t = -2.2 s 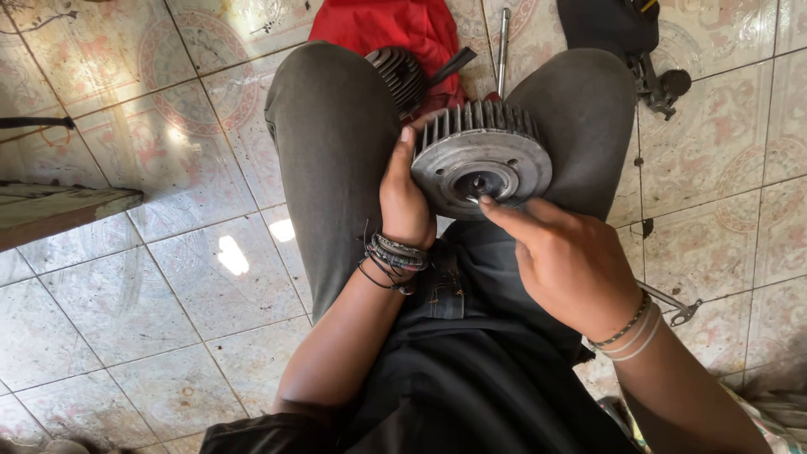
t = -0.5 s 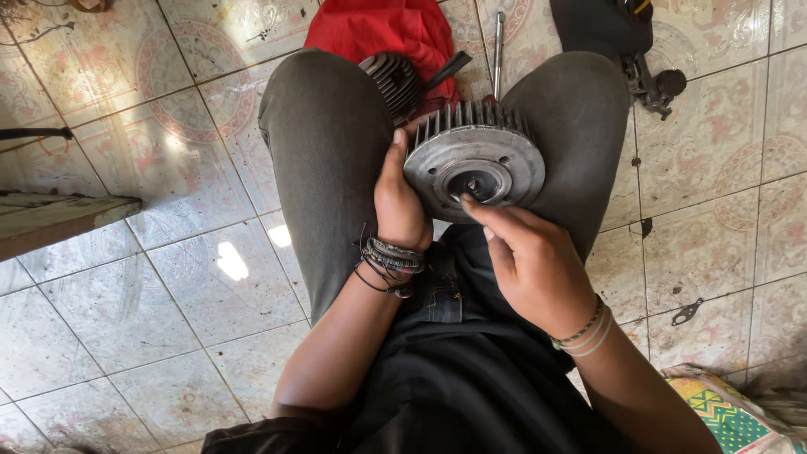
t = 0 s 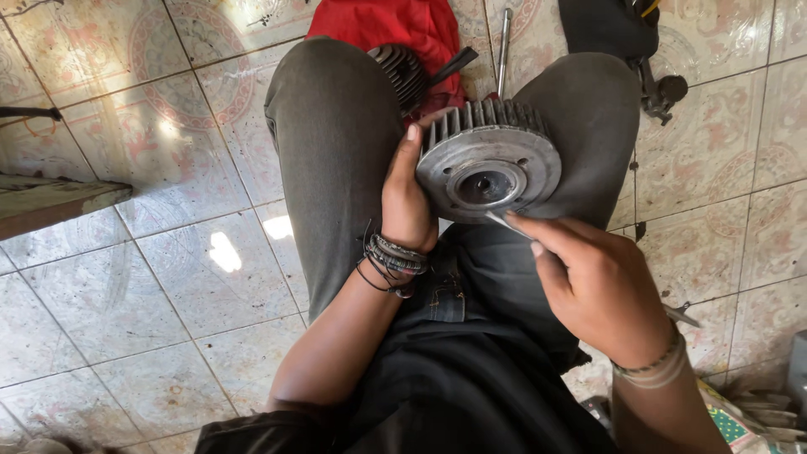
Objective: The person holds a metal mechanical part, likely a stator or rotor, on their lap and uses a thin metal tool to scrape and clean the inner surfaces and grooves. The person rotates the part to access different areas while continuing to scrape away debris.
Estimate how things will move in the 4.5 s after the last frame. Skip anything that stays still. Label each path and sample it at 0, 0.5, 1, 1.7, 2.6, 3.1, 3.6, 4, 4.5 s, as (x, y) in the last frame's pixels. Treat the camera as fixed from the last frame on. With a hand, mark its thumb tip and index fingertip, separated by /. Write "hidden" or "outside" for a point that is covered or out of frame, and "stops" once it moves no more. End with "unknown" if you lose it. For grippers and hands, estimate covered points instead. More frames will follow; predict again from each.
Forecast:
finned round metal cylinder head: (488, 163) (498, 160) (501, 157) (506, 162) (510, 162) (512, 164) (503, 162) stops
long thin metal scraping tool: (507, 224) (767, 177) (756, 146) (750, 121) (749, 107) (540, 188) (749, 137) (748, 128) (765, 140)
left hand: (415, 128)/(449, 112) (437, 127)/(469, 112) (438, 122)/(472, 105) (457, 127)/(485, 112) (472, 130)/(497, 108) (468, 128)/(496, 106) (450, 127)/(486, 130) (453, 127)/(487, 106) (444, 127)/(483, 108)
right hand: (545, 249)/(511, 215) (607, 209)/(583, 217) (599, 194)/(579, 203) (607, 189)/(599, 212) (613, 181)/(600, 198) (619, 179)/(601, 195) (601, 185)/(564, 193) (593, 190)/(585, 205) (611, 186)/(582, 199)

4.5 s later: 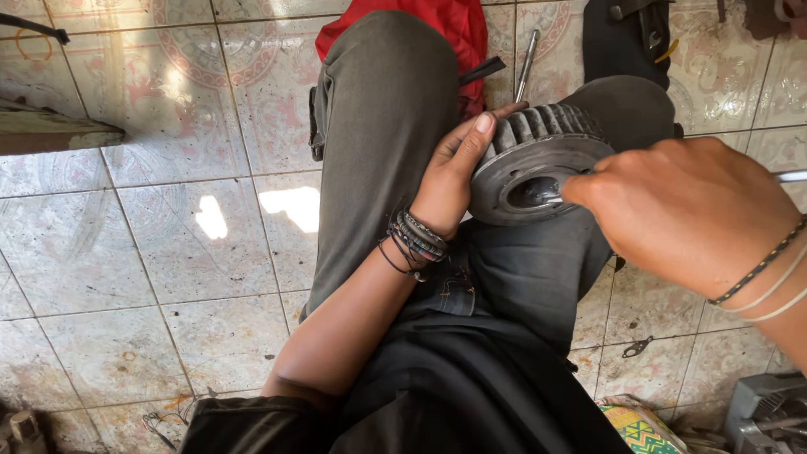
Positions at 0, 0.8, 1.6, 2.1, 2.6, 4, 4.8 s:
long thin metal scraping tool: (788, 177) (791, 187) (763, 226) (746, 228) (730, 236) (555, 208) (543, 212)
left hand: (488, 117)/(525, 107) (492, 119)/(528, 108) (481, 120)/(519, 107) (473, 117)/(509, 107) (469, 118)/(508, 108) (472, 124)/(500, 103) (520, 181)/(534, 115)
right hand: (635, 200)/(603, 210) (620, 212)/(602, 215) (583, 217)/(543, 200) (572, 216)/(530, 198) (565, 217)/(527, 198) (578, 225)/(554, 198) (584, 272)/(547, 218)

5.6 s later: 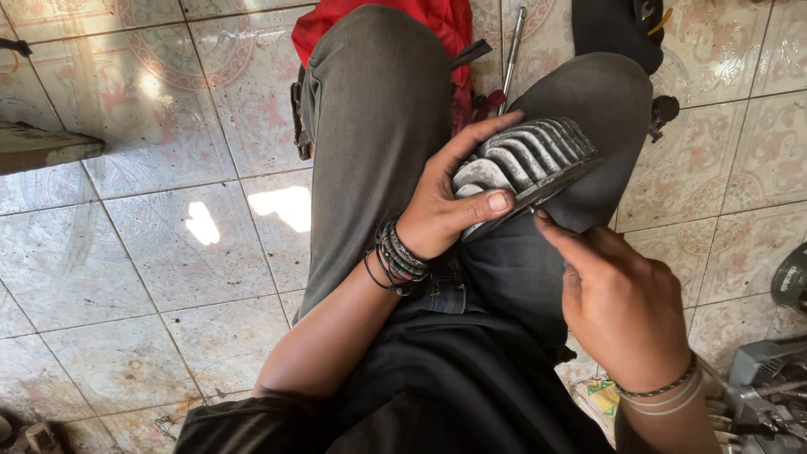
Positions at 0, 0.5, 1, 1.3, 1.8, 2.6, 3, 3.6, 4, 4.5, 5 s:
long thin metal scraping tool: (535, 211) (744, 362) (748, 355) (757, 346) (763, 344) (745, 358) (746, 357) (765, 323) (762, 327) (754, 323) (733, 327)
left hand: (507, 200)/(518, 118) (508, 198)/(515, 118) (508, 197)/(517, 117) (509, 192)/(516, 115) (507, 188)/(516, 117) (508, 184)/(516, 114) (506, 185)/(514, 115) (513, 191)/(517, 118) (509, 186)/(517, 117) (498, 178)/(512, 115) (493, 178)/(511, 115)
right hand: (579, 274)/(538, 216) (580, 269)/(539, 217) (579, 266)/(537, 218) (589, 262)/(544, 209) (593, 265)/(546, 208) (577, 268)/(536, 216) (577, 272)/(538, 216) (595, 260)/(548, 210) (586, 260)/(535, 215) (579, 255)/(529, 214) (566, 259)/(520, 215)

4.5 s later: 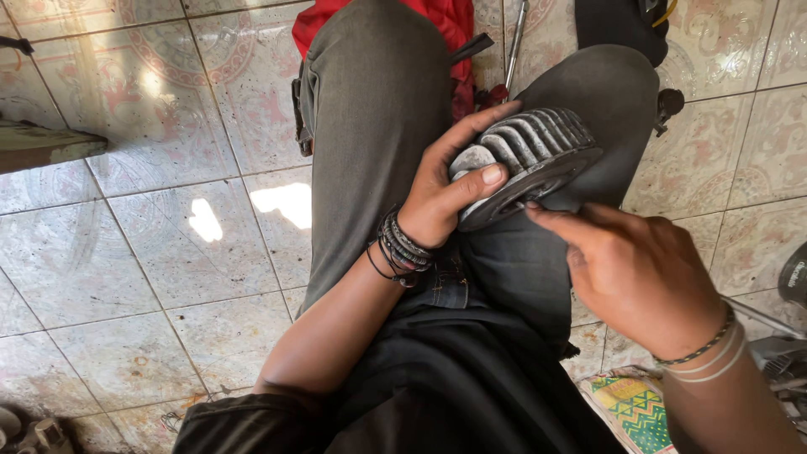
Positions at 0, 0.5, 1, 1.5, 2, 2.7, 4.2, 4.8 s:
long thin metal scraping tool: (759, 317) (737, 322) (724, 326) (730, 327) (728, 345) (727, 355) (764, 304) (780, 273)
left hand: (499, 172)/(513, 108) (495, 171)/(513, 108) (491, 171)/(510, 108) (494, 173)/(511, 110) (495, 167)/(508, 107) (509, 176)/(512, 110) (515, 178)/(517, 111) (516, 176)/(516, 112)
right hand: (582, 250)/(531, 208) (569, 254)/(522, 209) (563, 255)/(519, 207) (565, 257)/(518, 210) (582, 265)/(540, 209) (574, 269)/(540, 208) (587, 251)/(539, 209) (601, 240)/(552, 199)

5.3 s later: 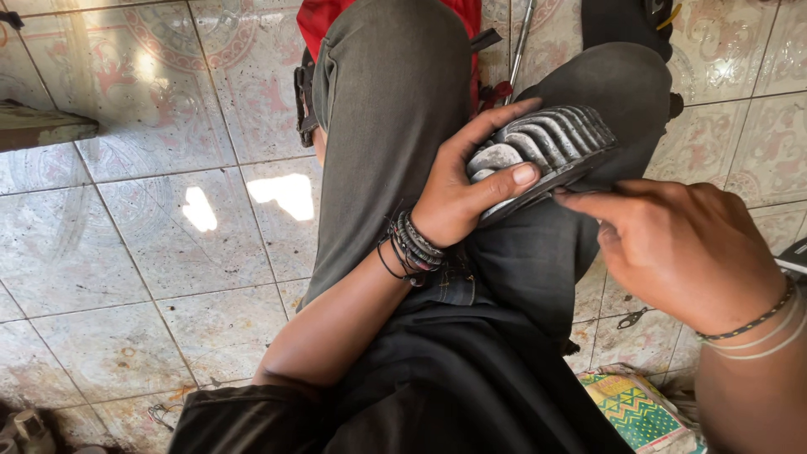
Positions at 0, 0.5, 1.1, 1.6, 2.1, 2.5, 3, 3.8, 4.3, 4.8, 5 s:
long thin metal scraping tool: (791, 266) (788, 267) (781, 268) (780, 265) (747, 263) (783, 289) (775, 276) (564, 204) (767, 285) (765, 283) (766, 277)
right hand: (616, 234)/(568, 195) (611, 237)/(566, 196) (600, 236)/(549, 204) (601, 235)/(553, 202) (570, 242)/(529, 227) (614, 237)/(568, 200) (600, 235)/(556, 196) (632, 240)/(578, 204) (597, 235)/(550, 200) (585, 234)/(543, 200) (590, 232)/(548, 198)

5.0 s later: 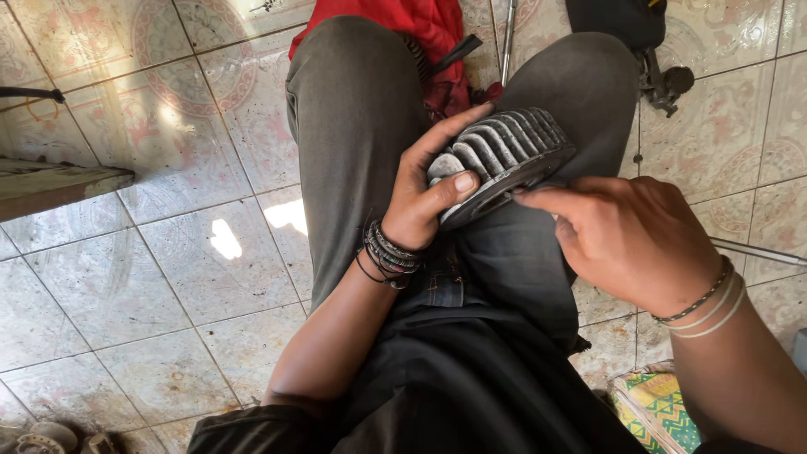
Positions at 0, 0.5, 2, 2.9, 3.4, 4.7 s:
long thin metal scraping tool: (752, 251) (728, 260) (731, 212) (730, 214) (705, 231) (678, 256)
left hand: (472, 179)/(486, 109) (467, 178)/(484, 110) (449, 144)/(473, 107) (446, 146)/(470, 110) (443, 146)/(469, 109) (441, 144)/(463, 105)
right hand: (568, 223)/(522, 195) (553, 221)/(509, 197) (552, 211)/(523, 207) (552, 212)/(513, 201) (538, 218)/(499, 200) (525, 222)/(495, 210)

